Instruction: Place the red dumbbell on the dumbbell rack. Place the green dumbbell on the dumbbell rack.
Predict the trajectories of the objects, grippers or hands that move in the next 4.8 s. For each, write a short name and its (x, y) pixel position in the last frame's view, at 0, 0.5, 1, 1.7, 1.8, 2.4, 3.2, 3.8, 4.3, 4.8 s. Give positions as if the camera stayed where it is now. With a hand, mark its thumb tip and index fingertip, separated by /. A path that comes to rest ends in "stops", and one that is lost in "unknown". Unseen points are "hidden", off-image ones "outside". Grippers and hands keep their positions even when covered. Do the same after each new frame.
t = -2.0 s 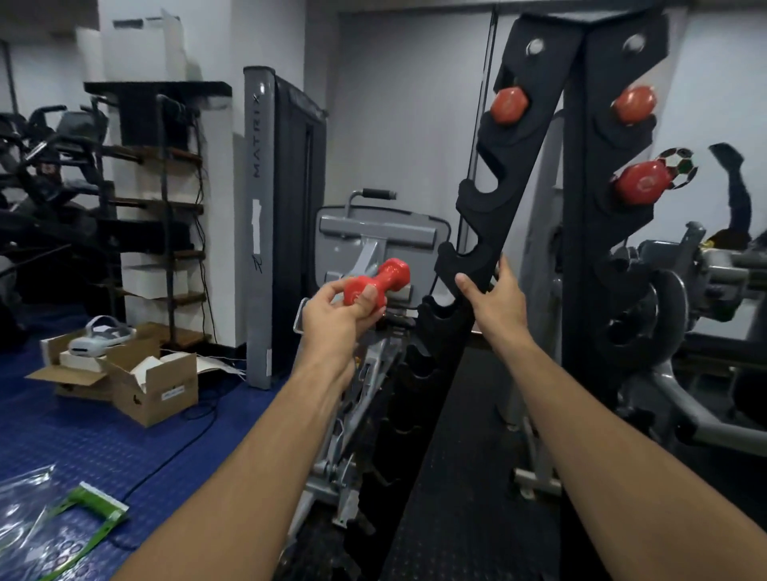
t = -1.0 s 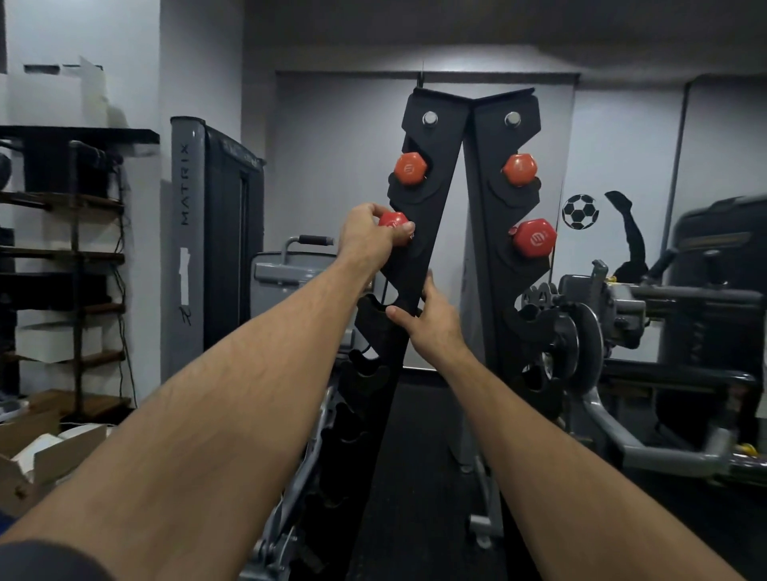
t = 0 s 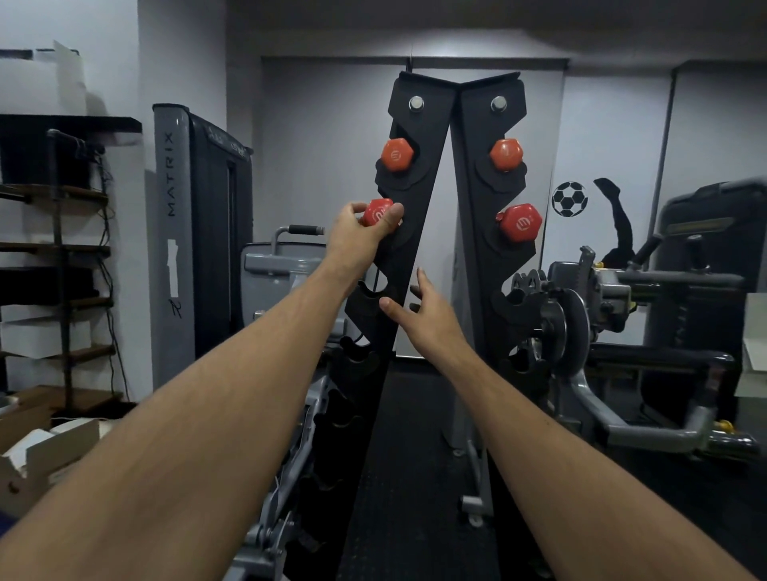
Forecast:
left hand: (403, 207)/(373, 208) (381, 325)/(366, 318) outside outside outside outside outside outside outside outside
right hand: (382, 299)/(417, 266) (425, 367)/(453, 339) outside outside outside outside outside outside outside outside

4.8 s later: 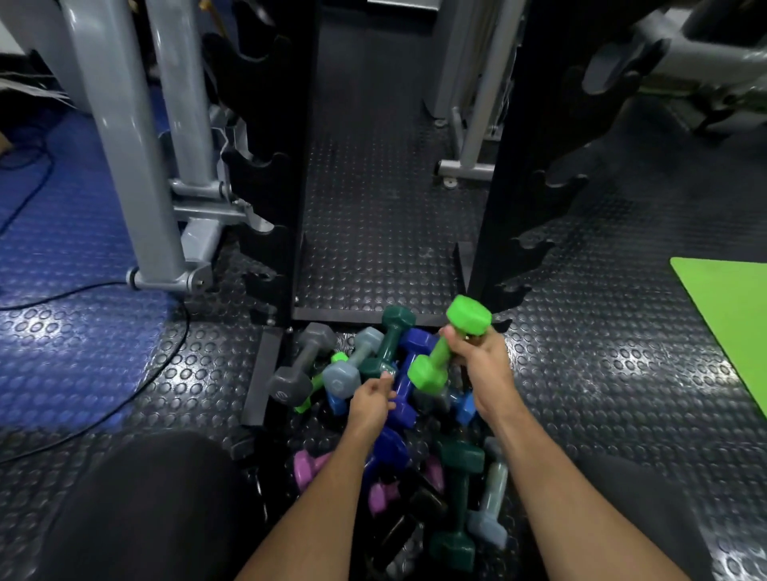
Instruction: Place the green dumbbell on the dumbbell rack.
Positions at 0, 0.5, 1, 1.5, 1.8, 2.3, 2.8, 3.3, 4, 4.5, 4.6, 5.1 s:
bright green dumbbell: (447, 345) (429, 347) (419, 331) (495, 220) (527, 146) hidden hidden hidden hidden hidden hidden hidden
left hand: (387, 373)/(395, 388) (406, 368)/(411, 370) (389, 337)/(390, 331) (457, 210)/(454, 194) (463, 103)/(476, 118) outside unknown
right hand: (443, 333)/(449, 325) (417, 352)/(425, 332) (447, 327)/(438, 305) (521, 265)/(513, 221) (553, 189)/(552, 131) outside unknown

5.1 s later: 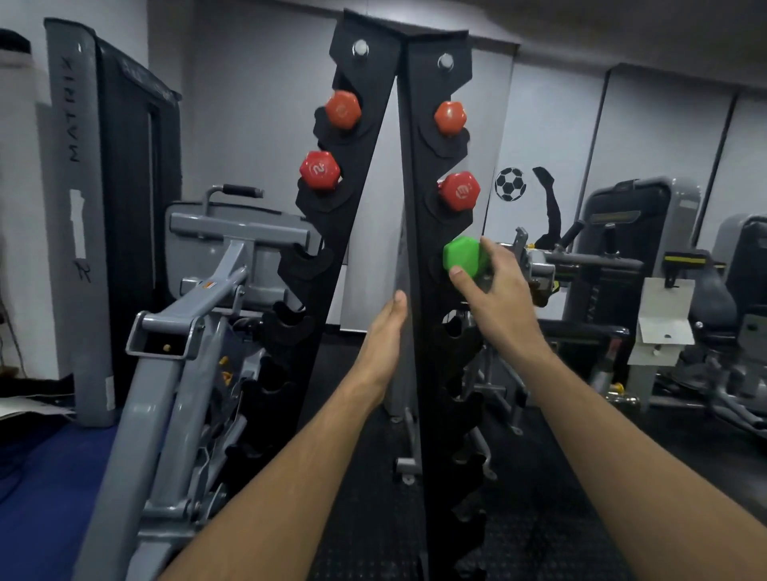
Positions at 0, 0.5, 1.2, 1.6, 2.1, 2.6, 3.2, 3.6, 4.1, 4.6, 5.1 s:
bright green dumbbell: hidden outside outside outside outside outside outside outside outside outside (139, 441)
left hand: (404, 291)/(403, 292) (323, 433)/(330, 425) outside outside outside outside outside outside outside outside (133, 435)/(124, 440)
right hand: (454, 267)/(478, 240) (382, 465)/(405, 422) outside outside outside outside outside outside outside (277, 525)/(282, 519) (280, 355)/(322, 336)

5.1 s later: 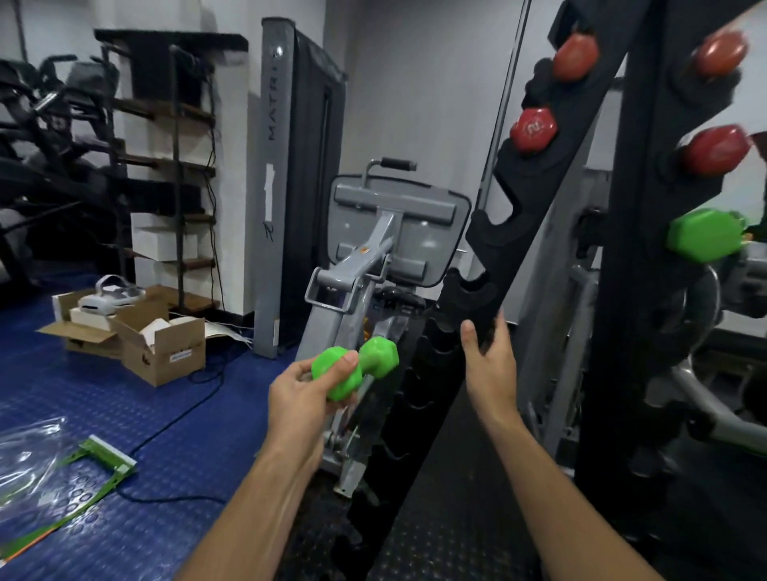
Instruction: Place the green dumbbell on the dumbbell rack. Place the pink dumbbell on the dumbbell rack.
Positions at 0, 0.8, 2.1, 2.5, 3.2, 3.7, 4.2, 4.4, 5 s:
bright green dumbbell: (356, 365) (485, 181) (496, 198) stops
left hand: (355, 359)/(340, 363) (519, 179)/(474, 175) (533, 202)/(492, 186) (487, 279)/(449, 267) outside outside outside outside outside
right hand: (467, 316)/(500, 305) (502, 264)/(528, 228) (506, 276)/(525, 232) (516, 345)/(537, 320) outside outside outside outside outside

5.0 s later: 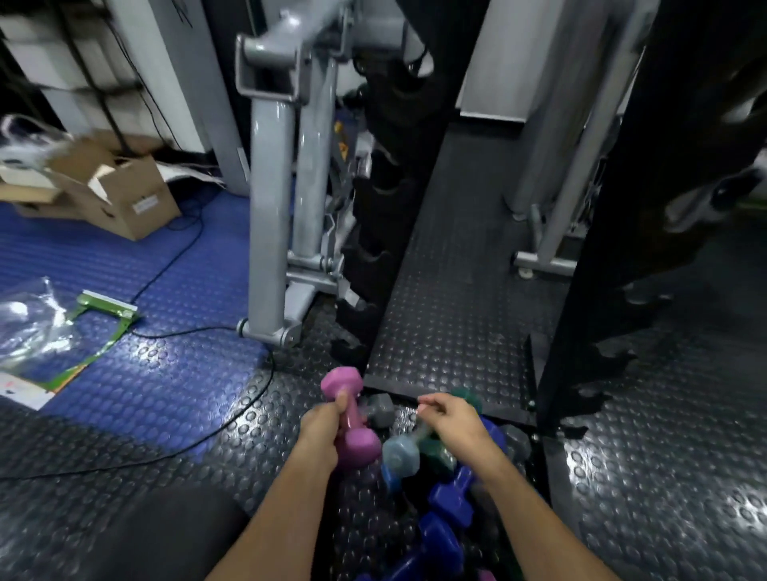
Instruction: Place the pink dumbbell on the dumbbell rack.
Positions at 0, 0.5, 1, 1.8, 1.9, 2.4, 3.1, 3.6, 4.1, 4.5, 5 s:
pink dumbbell: (350, 417) (306, 246) (305, 60) outside outside outside outside outside outside outside hidden
left hand: (353, 399)/(353, 409) (296, 233)/(308, 241) (295, 36)/(304, 49) outside outside outside outside outside outside (375, 250)/(374, 238) (393, 422)/(396, 433)
right hand: (420, 410)/(415, 403) (429, 132)/(446, 122) outside outside outside outside (476, 10)/outside (472, 23)/outside (478, 57)/(509, 6) (477, 244)/(471, 228) (447, 448)/(446, 461)

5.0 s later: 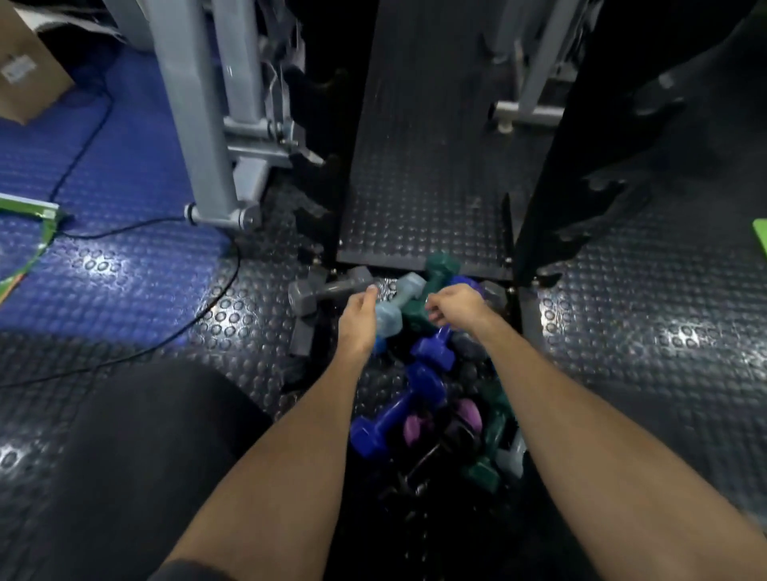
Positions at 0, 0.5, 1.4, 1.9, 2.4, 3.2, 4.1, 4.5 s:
pink dumbbell: (439, 423) (439, 423) (439, 423) (428, 424) (404, 400) (403, 369) (408, 346) (433, 296)
dark blue dumbbell: (397, 411) (405, 404) (369, 393) (369, 403) stops
left hand: (373, 289)/(377, 301) (416, 421)/(404, 410) (382, 375)/(368, 367) (434, 424)/(423, 435) (416, 405)/(397, 405) (408, 369)/(379, 340) (415, 338)/(387, 313) (419, 277)/(392, 280)
right hand: (429, 308)/(429, 319) (455, 373)/(454, 385) (458, 388)/(458, 394) (435, 411)/(460, 423) (415, 420)/(446, 420) (412, 432)/(445, 421) (460, 371)/(465, 378) (455, 275)/(439, 289)

